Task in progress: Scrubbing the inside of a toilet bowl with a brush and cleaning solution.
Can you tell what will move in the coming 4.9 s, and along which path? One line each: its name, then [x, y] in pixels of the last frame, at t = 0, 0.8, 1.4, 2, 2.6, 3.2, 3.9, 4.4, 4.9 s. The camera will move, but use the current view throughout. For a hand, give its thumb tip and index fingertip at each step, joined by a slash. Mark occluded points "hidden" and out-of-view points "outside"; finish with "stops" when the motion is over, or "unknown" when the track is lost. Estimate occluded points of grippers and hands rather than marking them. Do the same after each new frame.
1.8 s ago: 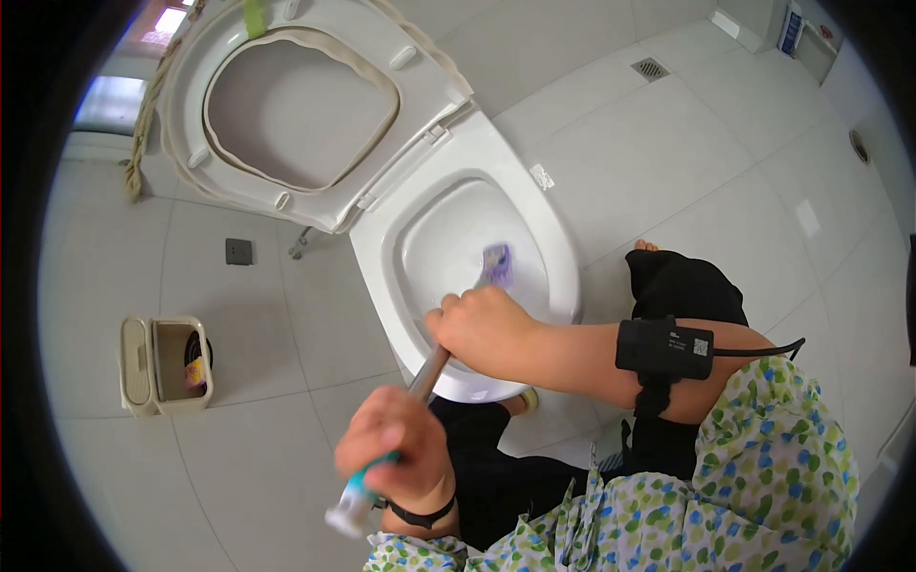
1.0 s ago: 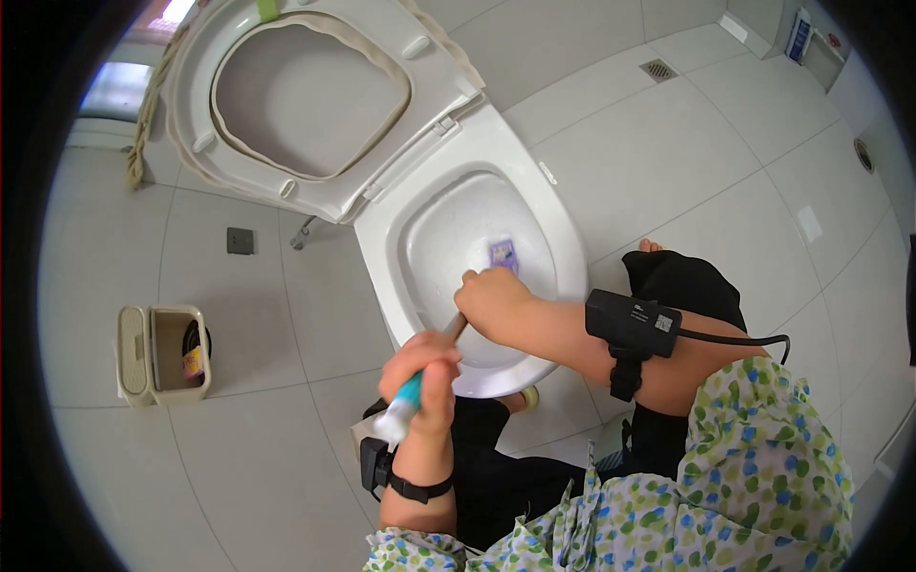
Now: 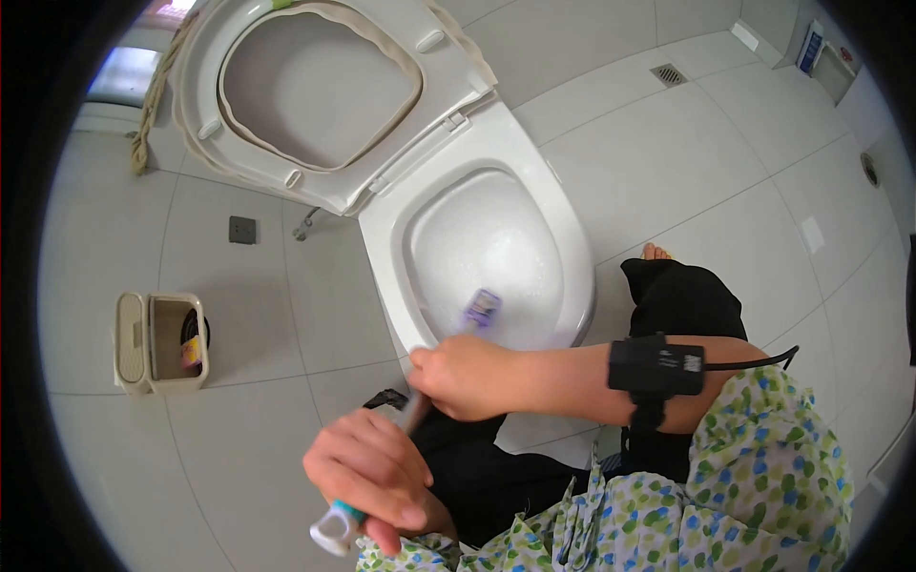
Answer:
toilet brush with teal grip and purple head: [422, 399] [465, 327] [453, 342] [443, 354] [435, 350] [502, 234] [513, 289] [503, 310] [510, 304]
left hand: [397, 541]/[406, 496] [448, 386]/[470, 356] [495, 436]/[495, 396] [501, 437]/[493, 412] [434, 374]/[435, 352] [326, 262]/[348, 246] [333, 252]/[353, 240] [321, 251]/[342, 238] [305, 262]/[320, 250]
right hand: [433, 384]/[424, 375] [480, 326]/[474, 323] [472, 340]/[467, 335] [457, 353]/[449, 342] [454, 359]/[448, 342] [475, 240]/[496, 242] [494, 297]/[508, 291] [483, 298]/[500, 306] [519, 273]/[519, 284]

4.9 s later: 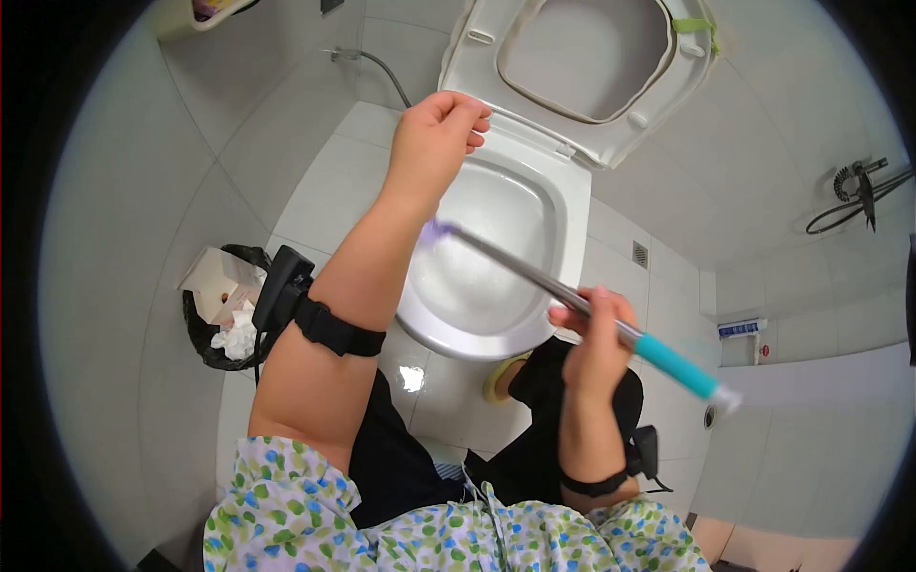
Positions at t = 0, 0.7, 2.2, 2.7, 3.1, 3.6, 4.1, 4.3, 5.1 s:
toilet brush with teal grip and purple head: [565, 297] [543, 284] [547, 248] [608, 215] [577, 268] [482, 208] [518, 241] [541, 238] [505, 242]
right hand: [604, 289]/[584, 293] [539, 296]/[538, 287] [532, 239]/[534, 233] [617, 211]/[616, 212] [584, 239]/[582, 263] [446, 254]/[465, 213] [475, 241]/[475, 239] [488, 238]/[483, 234] [463, 249]/[466, 234]

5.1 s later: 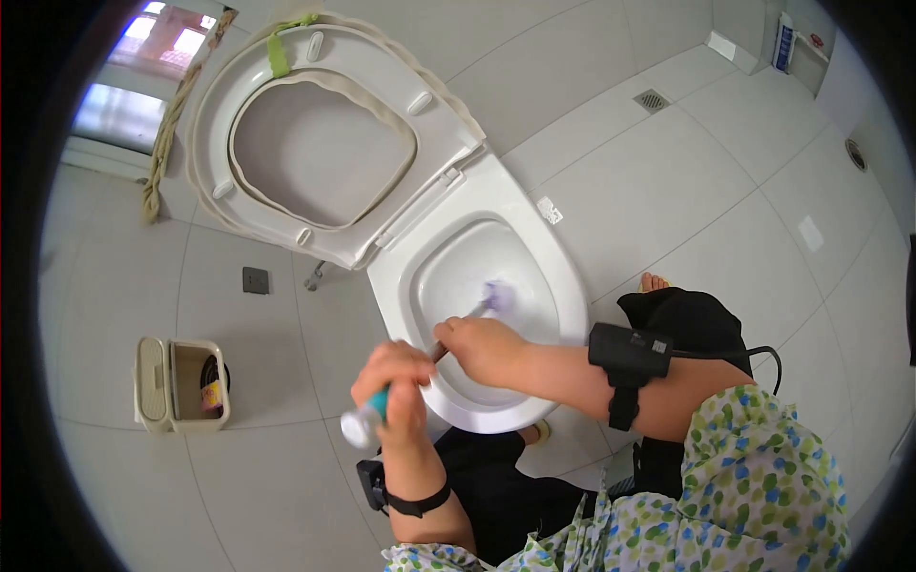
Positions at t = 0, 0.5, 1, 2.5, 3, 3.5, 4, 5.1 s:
toilet brush with teal grip and purple head: [438, 350] [446, 398] [438, 352] [450, 373] [458, 432] [456, 363] [451, 376] [422, 355]
left hand: [403, 381]/[422, 375] [405, 531]/[422, 495] [423, 517]/[426, 477] [462, 511]/[461, 467] [409, 566]/[383, 473] [433, 553]/[413, 485] [419, 414]/[433, 403] [349, 327]/[377, 326]
right hand: [454, 352]/[447, 340] [467, 389]/[464, 377] [446, 334]/[448, 326] [458, 363]/[455, 352] [482, 423]/[484, 409] [469, 358]/[471, 348] [471, 376]/[464, 362] [426, 398]/[415, 349]

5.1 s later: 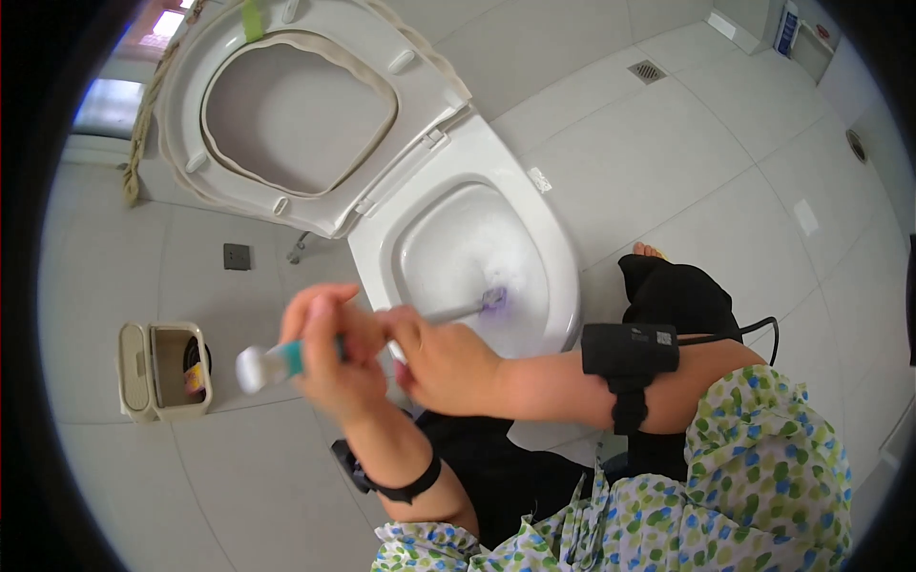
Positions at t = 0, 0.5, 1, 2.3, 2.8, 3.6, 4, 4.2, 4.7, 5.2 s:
toilet brush with teal grip and purple head: [398, 327] [398, 307] [381, 306] [395, 269] [398, 266] [384, 314] [410, 306] [403, 298] [405, 293] [430, 263]
left hand: [318, 300]/[347, 297] [305, 278]/[324, 277] [297, 250]/[315, 249] [311, 225]/[322, 226] [316, 225]/[327, 225] [288, 320]/[305, 302] [325, 317]/[337, 293] [320, 280]/[333, 261] [292, 246]/[311, 231] [378, 237]/[385, 224]
right hand: [405, 374]/[392, 322] [433, 377]/[409, 345] [455, 386]/[455, 381] [418, 278]/[429, 282] [422, 274]/[431, 278] [409, 297]/[417, 299] [437, 291]/[438, 294] [440, 294]/[445, 294] [430, 307]/[449, 300] [439, 277]/[454, 268]

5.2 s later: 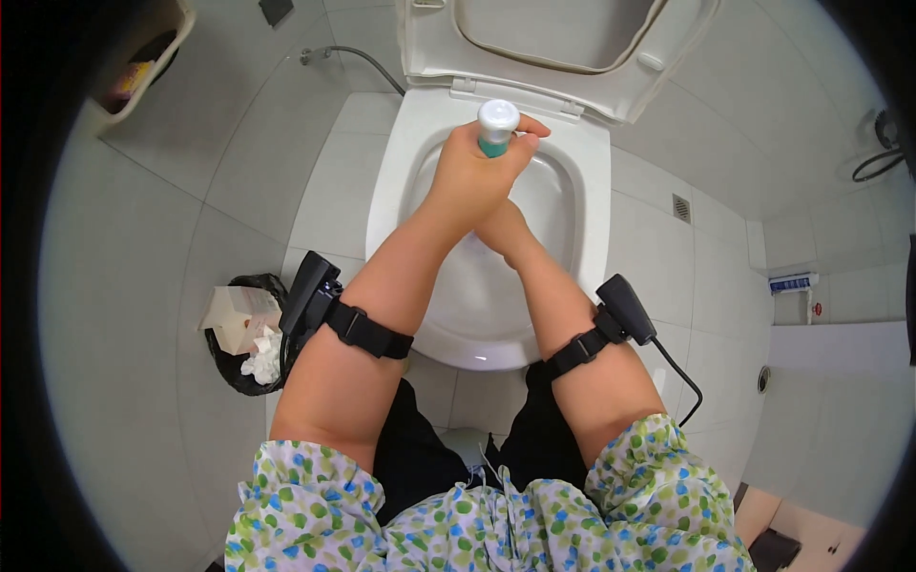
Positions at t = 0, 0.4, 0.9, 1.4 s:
toilet brush with teal grip and purple head: [490, 193] [505, 212] [509, 191] [490, 192]
left hand: [528, 141]/[541, 139] [541, 180]/[554, 178] [575, 122]/[581, 113] [546, 145]/[563, 116]
right hand: [458, 204]/[467, 208] [463, 198]/[463, 200] [460, 219]/[468, 227] [457, 193]/[464, 199]

